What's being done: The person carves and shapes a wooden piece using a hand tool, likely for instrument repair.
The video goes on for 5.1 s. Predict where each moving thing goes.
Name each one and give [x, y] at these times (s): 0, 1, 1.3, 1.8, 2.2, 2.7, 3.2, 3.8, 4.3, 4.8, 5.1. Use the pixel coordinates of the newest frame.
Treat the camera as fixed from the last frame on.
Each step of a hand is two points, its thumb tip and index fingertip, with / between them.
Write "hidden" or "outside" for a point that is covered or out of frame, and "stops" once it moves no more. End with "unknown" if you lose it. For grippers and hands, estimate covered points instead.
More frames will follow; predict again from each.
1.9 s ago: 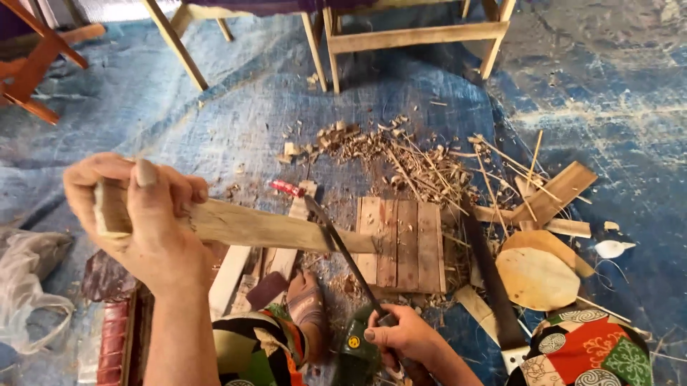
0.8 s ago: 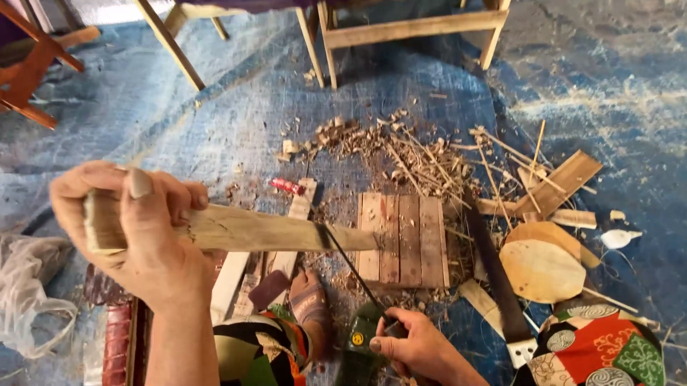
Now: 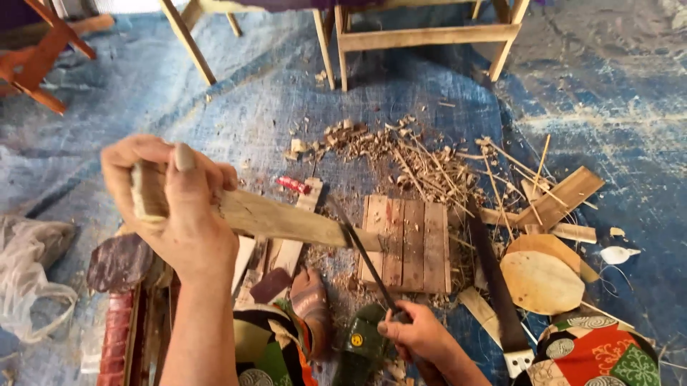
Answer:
long tapered wooden piece: [261, 218] [253, 219] [250, 221] [253, 219] [251, 212] [250, 216] [249, 218] [248, 215] [247, 212] [248, 207] [250, 217]
long-handled dark carving knife: [393, 307] [402, 296] [402, 296] [397, 301] [390, 305] [390, 307] [390, 310] [390, 319] [393, 313] [398, 308] [394, 307]
left hand: [185, 146]/[160, 152] [167, 156]/[143, 158] [157, 157]/[138, 160] [164, 160]/[141, 160] [151, 142]/[130, 150] [154, 149]/[131, 157] [151, 151]/[129, 159] [156, 152]/[135, 157] [156, 153]/[134, 155] [159, 150]/[133, 149] [161, 158]/[130, 156]
right hand: [382, 326]/[388, 325] [387, 313]/[397, 314] [387, 312]/[398, 315] [383, 319]/[394, 319] [376, 327]/[386, 324] [376, 333]/[386, 328] [377, 335]/[385, 330] [376, 348]/[384, 342] [380, 341]/[387, 335] [385, 332]/[391, 325] [382, 327]/[392, 327]

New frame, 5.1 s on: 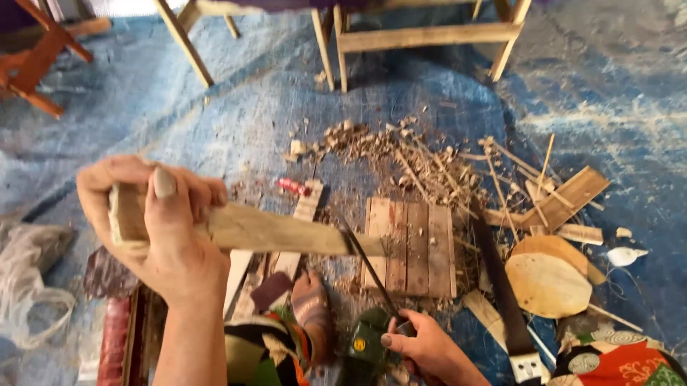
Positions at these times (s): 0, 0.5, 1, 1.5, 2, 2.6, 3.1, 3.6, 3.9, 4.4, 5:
long tapered wooden piece: [253, 229] [244, 221] [276, 211] [328, 185] [337, 206] [349, 210] [349, 213] [352, 224] [347, 217] [330, 227] [327, 226]
long-handled dark carving knife: [396, 316] [406, 306] [424, 301] [449, 301] [413, 309] [417, 302] [418, 308] [427, 306] [418, 316] stops
left hand: [165, 173]/[135, 171] [101, 187]/[135, 165] [212, 169]/[170, 146] [243, 125]/[216, 102] [223, 151]/[221, 150] [230, 162]/[234, 177] [228, 166]/[230, 179] [250, 197]/[271, 209] [217, 182]/[208, 188] [204, 191]/[197, 190] [204, 192]/[201, 193]
right hand: [385, 336]/[394, 336] [388, 319]/[400, 324] [421, 320]/[410, 300] [439, 319]/[447, 320] [408, 327]/[412, 323] [409, 316]/[414, 313] [407, 325]/[410, 321] [420, 323]/[417, 312] [412, 338]/[413, 328] stops

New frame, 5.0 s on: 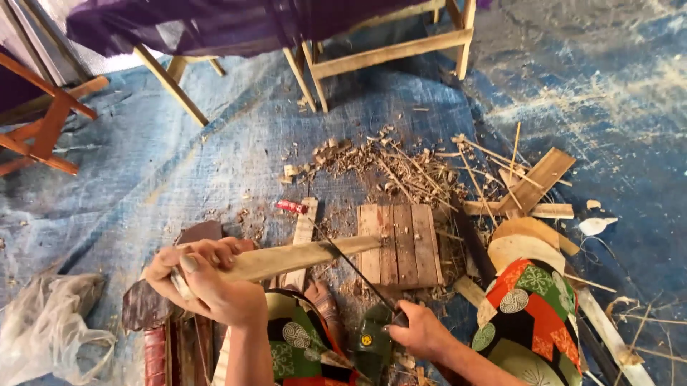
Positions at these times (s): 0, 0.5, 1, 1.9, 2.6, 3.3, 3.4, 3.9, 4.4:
long tapered wooden piece: [275, 261] [276, 258] [284, 256] [266, 260] [265, 268] [279, 244] [275, 245] [273, 250] [270, 259]
long-handled dark carving knife: [395, 311] [394, 311] [411, 303] [476, 274] [464, 282] [380, 322] [376, 316] [378, 320] [380, 321]
left hand: [179, 254]/[177, 256] [185, 247]/[186, 249] [201, 241]/[243, 288] [186, 241]/[187, 251] [166, 268]/[169, 267] [179, 218]/[183, 229] [170, 224]/[172, 235] [174, 233]/[175, 246] [162, 249]/[166, 258]
right hand: [393, 331]/[393, 322] [389, 330]/[395, 325] [403, 318]/[402, 306] [461, 280]/[474, 288] [450, 291]/[460, 296] [367, 340]/[375, 333] [363, 336]/[370, 327] stops

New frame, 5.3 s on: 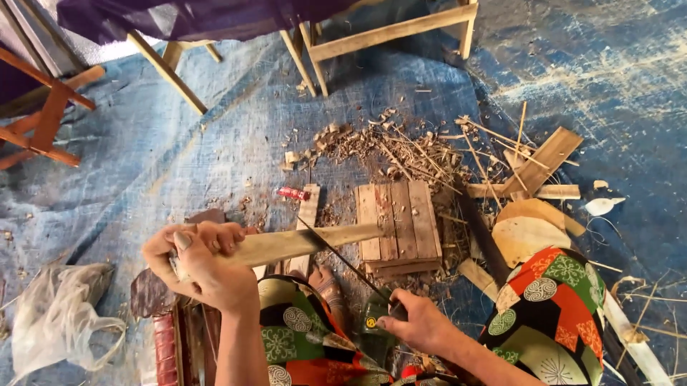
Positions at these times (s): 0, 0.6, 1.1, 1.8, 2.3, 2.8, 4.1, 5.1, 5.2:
long tapered wooden piece: [275, 247] [291, 245] [288, 246] [285, 243] [288, 249] [296, 258] [287, 239] [292, 248] [292, 245]
long-handled dark carving knife: [391, 305] [406, 294] [391, 311] [417, 276] [424, 239] [432, 247] [390, 307] [400, 316] [401, 325]
left hand: [177, 231]/[183, 239] [208, 229]/[215, 236] [197, 229]/[202, 239] [192, 226]/[198, 235] [210, 239]/[209, 244] [227, 257]/[245, 267] [181, 223]/[210, 240] [197, 229]/[211, 243] [203, 226]/[230, 243]
right hand: [383, 325]/[390, 315] [399, 311]/[408, 305] [384, 330]/[389, 320] [411, 289]/[405, 285] [415, 247]/[421, 246] [424, 258]/[434, 244] [380, 325]/[384, 316] [391, 335]/[399, 323] [387, 340]/[398, 333]

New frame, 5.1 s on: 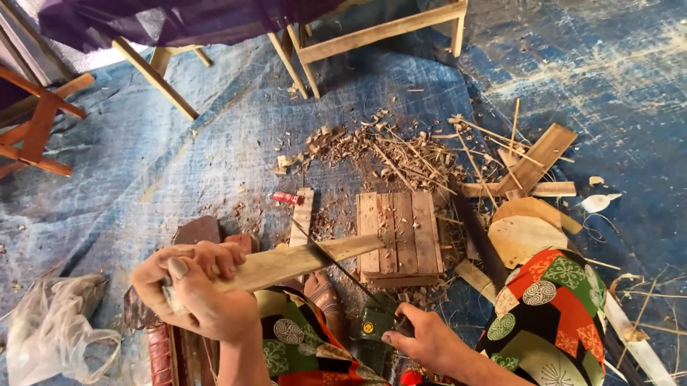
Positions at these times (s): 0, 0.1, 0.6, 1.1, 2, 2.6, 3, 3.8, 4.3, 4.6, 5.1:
left hand: [169, 253]/[185, 267] [174, 251]/[206, 266] [171, 255]/[185, 260] [183, 248]/[193, 259] [172, 252]/[181, 263] [174, 251]/[182, 255] [177, 255]/[185, 260] [168, 248]/[168, 249] [172, 239]/[177, 245] [177, 240]/[183, 246] [174, 252]/[185, 254]

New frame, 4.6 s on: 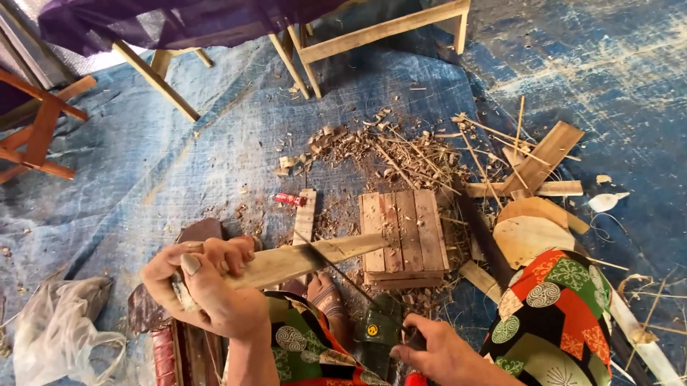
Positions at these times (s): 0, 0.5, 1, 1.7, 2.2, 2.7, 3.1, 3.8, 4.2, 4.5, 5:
long tapered wooden piece: [279, 264] [279, 272] [281, 275] [280, 280] [283, 282] [294, 286] [276, 277] [280, 276] [282, 271] [288, 279] [284, 273]
long-handled dark carving knife: [406, 332] [409, 331] [409, 332] [406, 318] [402, 323] [413, 315] [398, 320] [409, 328] [405, 327] [411, 305] [410, 310]
left hand: [183, 253]/[188, 258] [179, 265]/[190, 267] [184, 265]/[192, 270] [186, 270]/[206, 274] [190, 268]/[200, 275] [252, 306]/[243, 299] [171, 267]/[205, 293] [194, 264]/[219, 282] [198, 257]/[194, 262] [221, 279]/[233, 291] [197, 263]/[197, 266]
right hand: [393, 350]/[399, 341] [395, 350]/[404, 337] [396, 350]/[410, 347] [399, 339]/[401, 329] [398, 348]/[402, 335] [413, 338]/[410, 323] [393, 344]/[399, 332] [396, 347]/[404, 340] [389, 348]/[398, 341] [404, 324]/[409, 320] [403, 328]/[408, 323]

